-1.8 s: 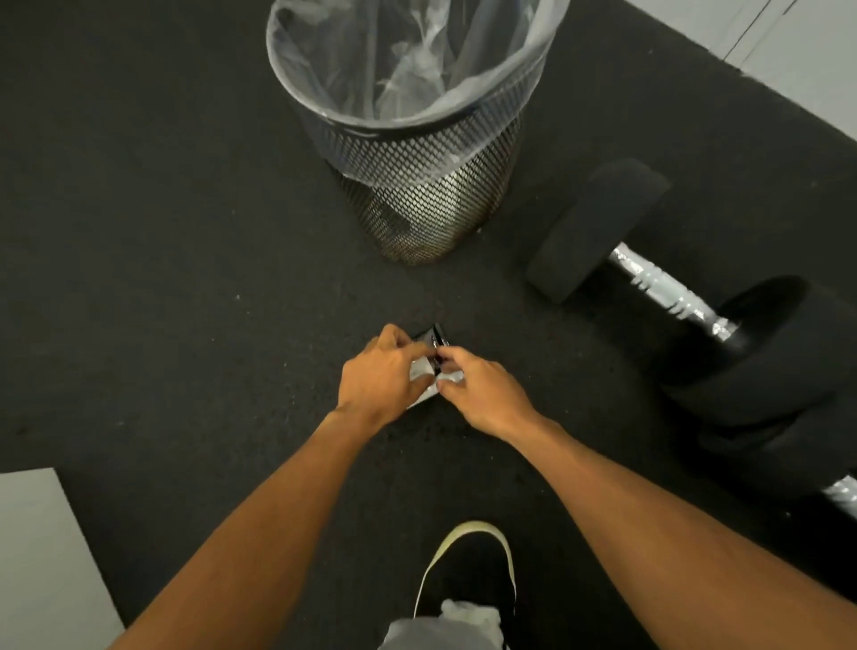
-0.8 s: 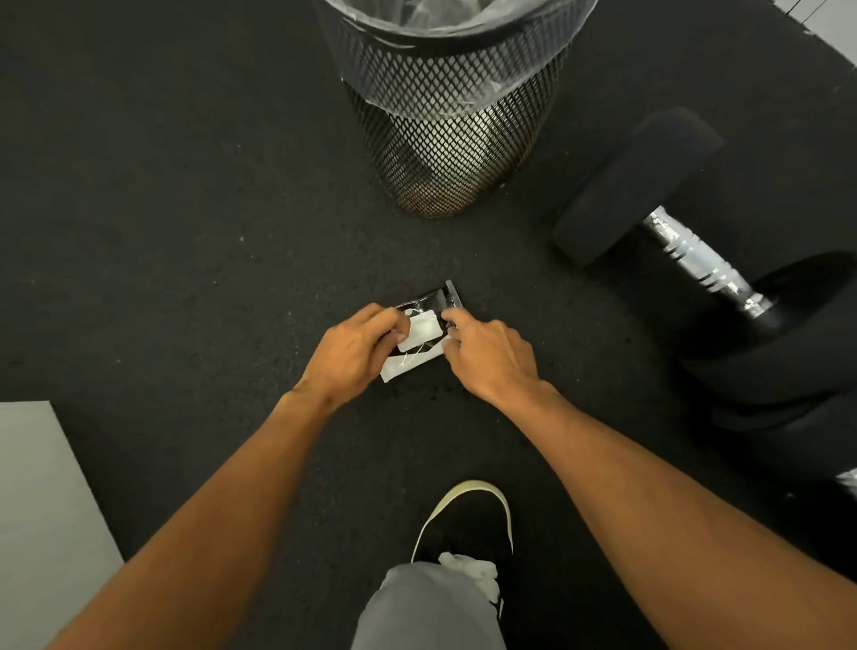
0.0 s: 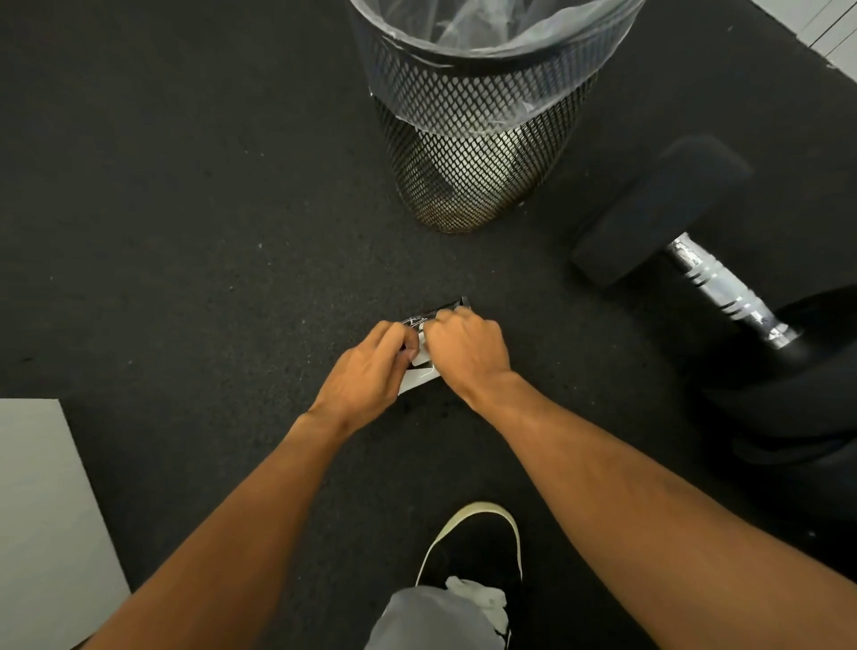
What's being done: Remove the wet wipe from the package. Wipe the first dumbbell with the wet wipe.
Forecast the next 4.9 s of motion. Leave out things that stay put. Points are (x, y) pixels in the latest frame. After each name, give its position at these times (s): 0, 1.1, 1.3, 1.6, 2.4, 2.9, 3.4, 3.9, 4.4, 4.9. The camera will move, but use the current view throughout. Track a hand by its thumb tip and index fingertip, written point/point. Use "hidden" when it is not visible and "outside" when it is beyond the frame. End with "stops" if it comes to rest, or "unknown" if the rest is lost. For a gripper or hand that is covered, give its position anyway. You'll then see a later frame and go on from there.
white wet wipe: hidden hidden hidden hidden (436, 348) (446, 342) (481, 340) (548, 319) (688, 329) (822, 327)
black and white wipes package: (423, 348) (423, 350) (421, 350) (421, 353) (433, 357) (434, 356) (437, 355) (458, 347) (459, 365) (459, 365)
left hand: (410, 351)/(412, 353) (408, 353)/(407, 353) (409, 353)/(408, 353) (435, 376)/(425, 334) (443, 375)/(437, 329) (444, 372)/(435, 323) (443, 374)/(437, 327) (492, 359)/(471, 285) (654, 303)/(697, 274) (816, 287)/(802, 296)
right hand: (432, 331)/(432, 325) (434, 334)/(433, 336) (428, 333)/(428, 330) (427, 338)/(438, 331) (441, 344)/(450, 328) (457, 313)/(458, 327) (493, 277)/(486, 309) (554, 220)/(538, 246) (747, 220)/(731, 232) outside

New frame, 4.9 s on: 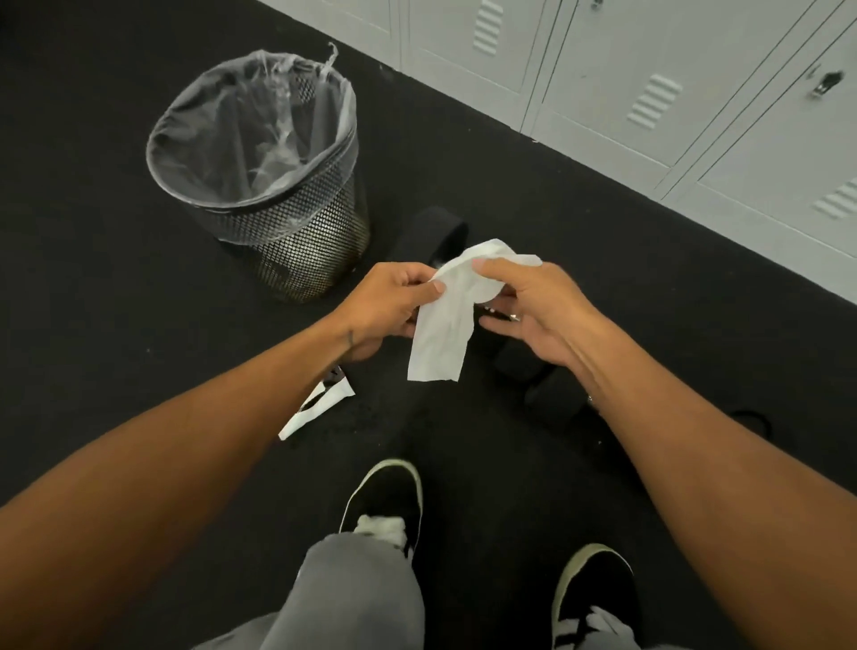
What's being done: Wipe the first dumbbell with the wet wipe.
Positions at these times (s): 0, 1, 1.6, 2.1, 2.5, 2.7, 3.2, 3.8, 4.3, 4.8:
white wet wipe: (453, 306) (486, 252) (491, 261) (452, 272) (457, 274) (459, 272) (457, 276) (462, 277) (468, 280) (456, 276)
left hand: (443, 286)/(451, 292) (454, 221)/(471, 227) (453, 245)/(458, 213) (430, 255)/(435, 228) stops
right hand: (469, 270)/(472, 264) (525, 228)/(504, 211) (496, 252)/(496, 234) (444, 292)/(443, 264) (419, 310)/(442, 267) (419, 301)/(448, 259) (418, 317)/(444, 269) (432, 323)/(452, 273) (435, 331)/(459, 276) (430, 309)/(454, 261)

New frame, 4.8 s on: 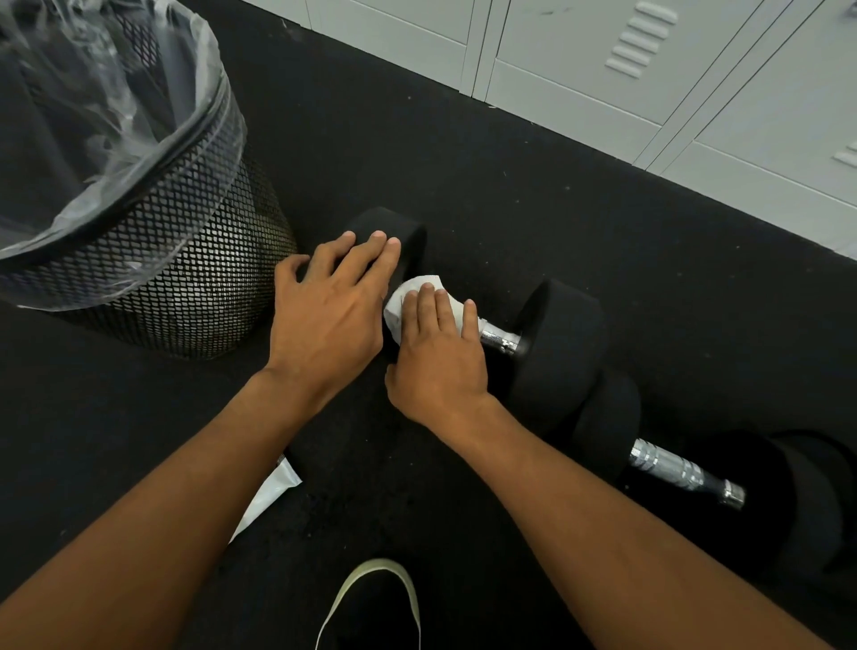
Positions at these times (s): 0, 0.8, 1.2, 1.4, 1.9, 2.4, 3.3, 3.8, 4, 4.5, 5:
white wet wipe: (420, 303) (429, 305) (423, 303) (433, 308) (418, 303) (415, 305) (417, 305) (435, 308) (428, 306) (429, 309) (442, 313)
right hand: (391, 354)/(415, 282) (402, 382)/(419, 305) (395, 370)/(418, 294) (405, 383)/(426, 308) (398, 362)/(432, 282) (399, 364)/(438, 283) (404, 360)/(440, 285) (408, 384)/(429, 311) (401, 367)/(427, 288) (407, 373)/(434, 295) (417, 381)/(450, 304)

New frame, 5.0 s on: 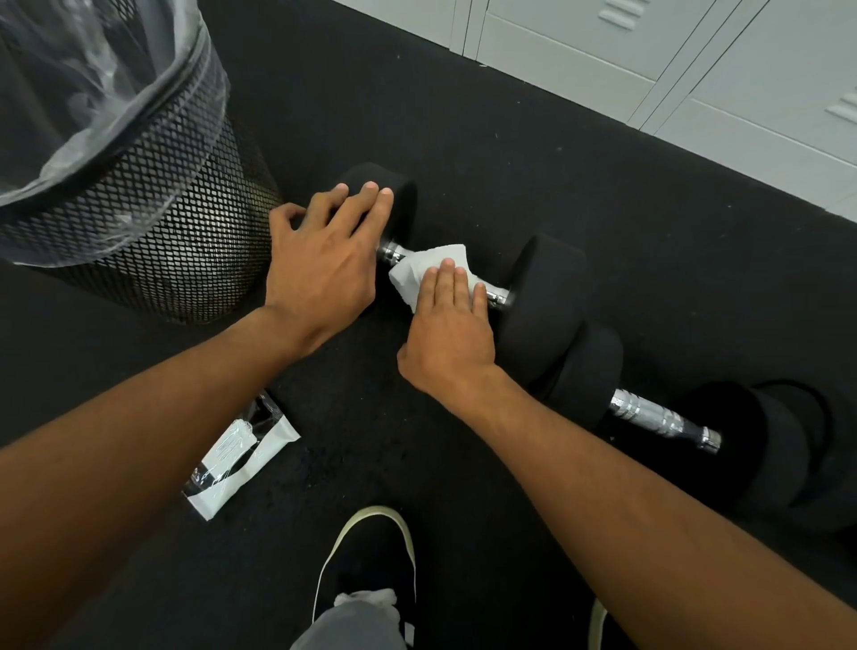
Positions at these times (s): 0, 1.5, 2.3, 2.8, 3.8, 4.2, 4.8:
white wet wipe: (431, 271) (460, 289) (442, 274) (460, 274) (466, 272) (471, 275) (483, 275)
left hand: (368, 245)/(374, 191) (439, 288)/(459, 245) (455, 300)/(454, 267) (467, 291)/(472, 267) (475, 320)/(498, 265) (481, 316)/(505, 273) (484, 293)/(500, 281)
right hand: (408, 338)/(439, 262) (489, 332)/(503, 248) (512, 349)/(558, 256) (509, 349)/(559, 263) (510, 343)/(562, 254) stops

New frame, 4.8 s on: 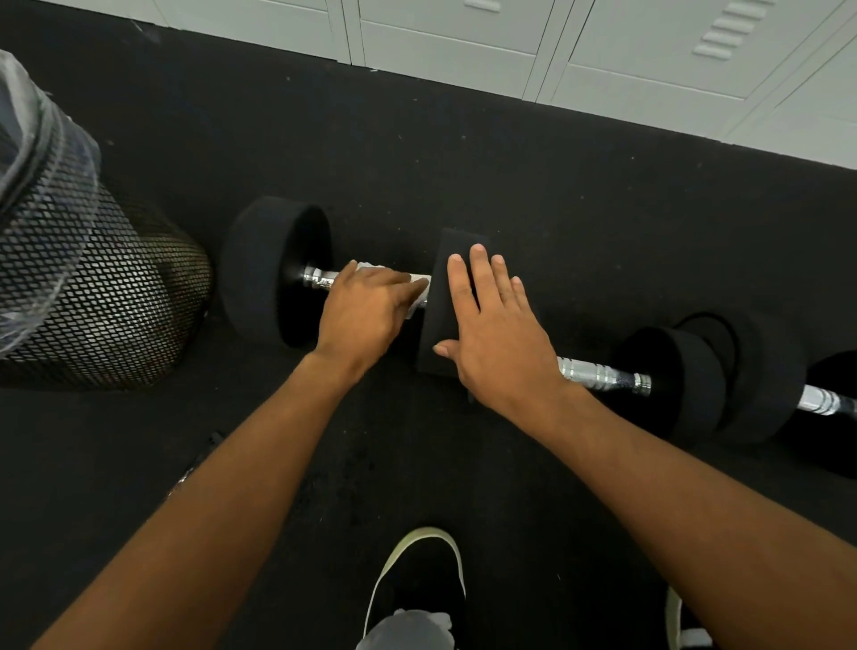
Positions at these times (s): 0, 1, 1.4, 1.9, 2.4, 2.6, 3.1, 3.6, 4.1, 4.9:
white wet wipe: (402, 280) (383, 279) (406, 296) (414, 297) (405, 295) (403, 303) (419, 301) (403, 292) (411, 291) (404, 242)
left hand: (405, 297)/(420, 281) (385, 309)/(396, 287) (409, 275)/(422, 272) (411, 278)/(412, 290) (410, 315)/(407, 315) (404, 315)/(404, 309) (415, 274)/(416, 271) (396, 296)/(408, 278) (414, 266)/(418, 271) (392, 231)/(418, 226)
right hand: (437, 340)/(458, 249) (435, 341)/(455, 249) (435, 343)/(454, 253) (438, 343)/(455, 250) (437, 346)/(455, 252) (437, 344)/(456, 251) (438, 345)/(454, 250) (438, 345)/(456, 251) (437, 346)/(453, 253) (451, 279)/(474, 218)

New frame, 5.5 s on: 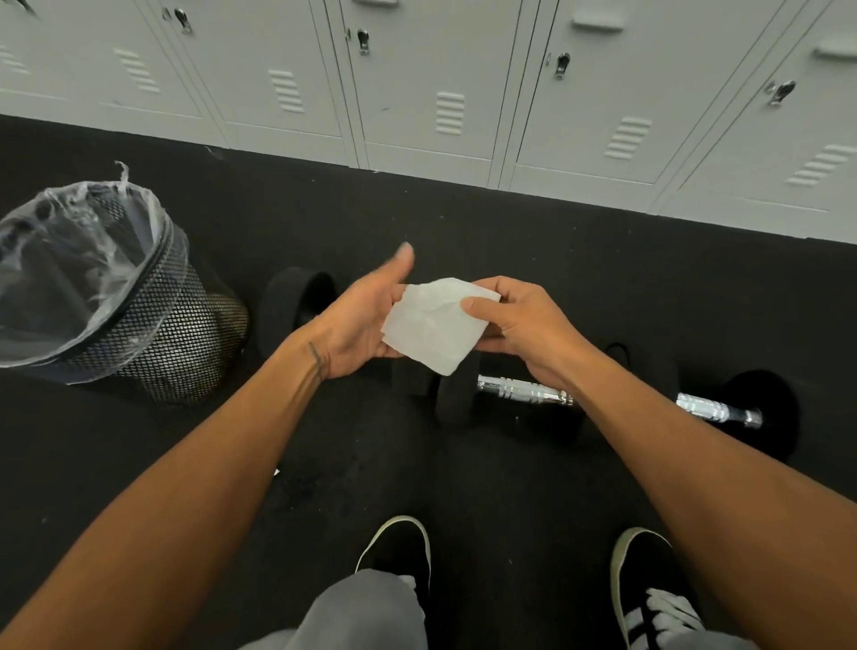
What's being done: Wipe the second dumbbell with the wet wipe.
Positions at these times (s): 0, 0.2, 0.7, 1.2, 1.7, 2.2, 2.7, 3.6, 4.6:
white wet wipe: (437, 323) (471, 333) (515, 344) (521, 356) (523, 359) (532, 380) (505, 381) (502, 383) (483, 394)
left hand: (415, 260)/(449, 302) (468, 318)/(470, 308) (503, 355)/(504, 324) (481, 349)/(507, 341) (497, 354)/(499, 327) (487, 372)/(498, 336) (475, 400)/(480, 356) stops
right hand: (465, 304)/(460, 296) (495, 309)/(492, 298) (539, 352)/(535, 329) (558, 345)/(543, 338) (536, 358)/(535, 339) (534, 391)/(544, 388) (488, 415)/(489, 392) (495, 429)/(495, 373) (483, 410)/(482, 358)

